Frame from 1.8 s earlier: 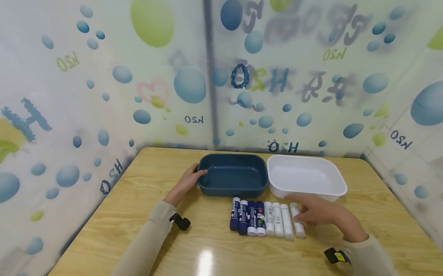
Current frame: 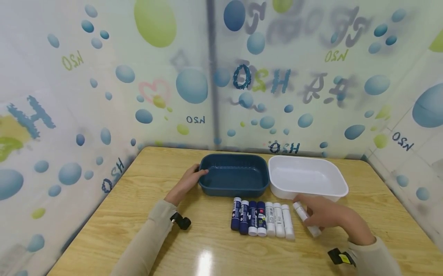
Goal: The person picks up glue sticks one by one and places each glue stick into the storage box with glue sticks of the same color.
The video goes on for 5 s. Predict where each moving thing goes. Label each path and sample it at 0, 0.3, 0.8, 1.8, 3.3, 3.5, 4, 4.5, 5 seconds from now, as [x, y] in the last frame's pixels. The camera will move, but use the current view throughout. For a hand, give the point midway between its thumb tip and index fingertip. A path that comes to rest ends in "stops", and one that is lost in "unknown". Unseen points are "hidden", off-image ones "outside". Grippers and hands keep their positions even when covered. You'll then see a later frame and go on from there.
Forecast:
white glue stick: [307, 219] [307, 215] [309, 207] [313, 180] [328, 157] [327, 159] [326, 169] [325, 176] [324, 179]
right hand: [294, 214] [294, 210] [296, 201] [306, 174] [320, 153] [319, 156] [319, 165] [318, 172] [315, 174]

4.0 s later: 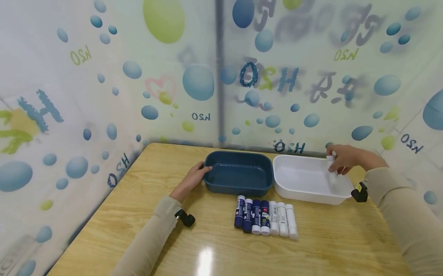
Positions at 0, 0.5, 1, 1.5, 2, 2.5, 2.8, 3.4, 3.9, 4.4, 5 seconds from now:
white glue stick: [332, 169] [331, 177] [330, 180] [330, 183] stops
right hand: [325, 166] [323, 173] [320, 174] [320, 180] [316, 171] [295, 179] [287, 198] [281, 207] [281, 210] [282, 212] [287, 216]

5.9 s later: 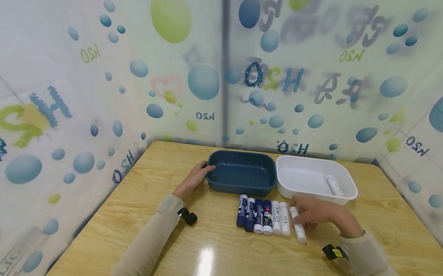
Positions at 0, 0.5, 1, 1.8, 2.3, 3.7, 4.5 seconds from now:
white glue stick: [298, 225] [301, 225] [303, 224] [304, 224] [305, 220] [307, 215] [313, 211]
right hand: [288, 218] [290, 217] [290, 217] [291, 219] [292, 215] [294, 209] [300, 203]

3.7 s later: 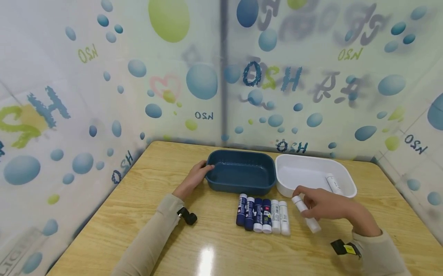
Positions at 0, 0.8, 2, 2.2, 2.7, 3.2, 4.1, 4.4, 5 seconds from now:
white glue stick: [306, 214] [312, 209] [314, 205] [315, 203] [318, 200] [317, 196] [329, 172] [325, 172] [325, 178]
right hand: [293, 208] [299, 202] [301, 198] [304, 195] [306, 192] [307, 189] [319, 166] [316, 167] [316, 175]

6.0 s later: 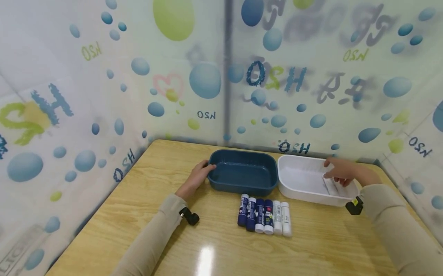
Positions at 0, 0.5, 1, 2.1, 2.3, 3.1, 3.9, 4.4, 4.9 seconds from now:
white glue stick: [286, 219] [286, 219] [286, 219] [286, 219] [286, 219] [287, 219] [290, 221] [294, 222] [300, 221]
right hand: [321, 173] [310, 173] [288, 183] [281, 204] [281, 208] [280, 213] [283, 215] [286, 216] [290, 216]

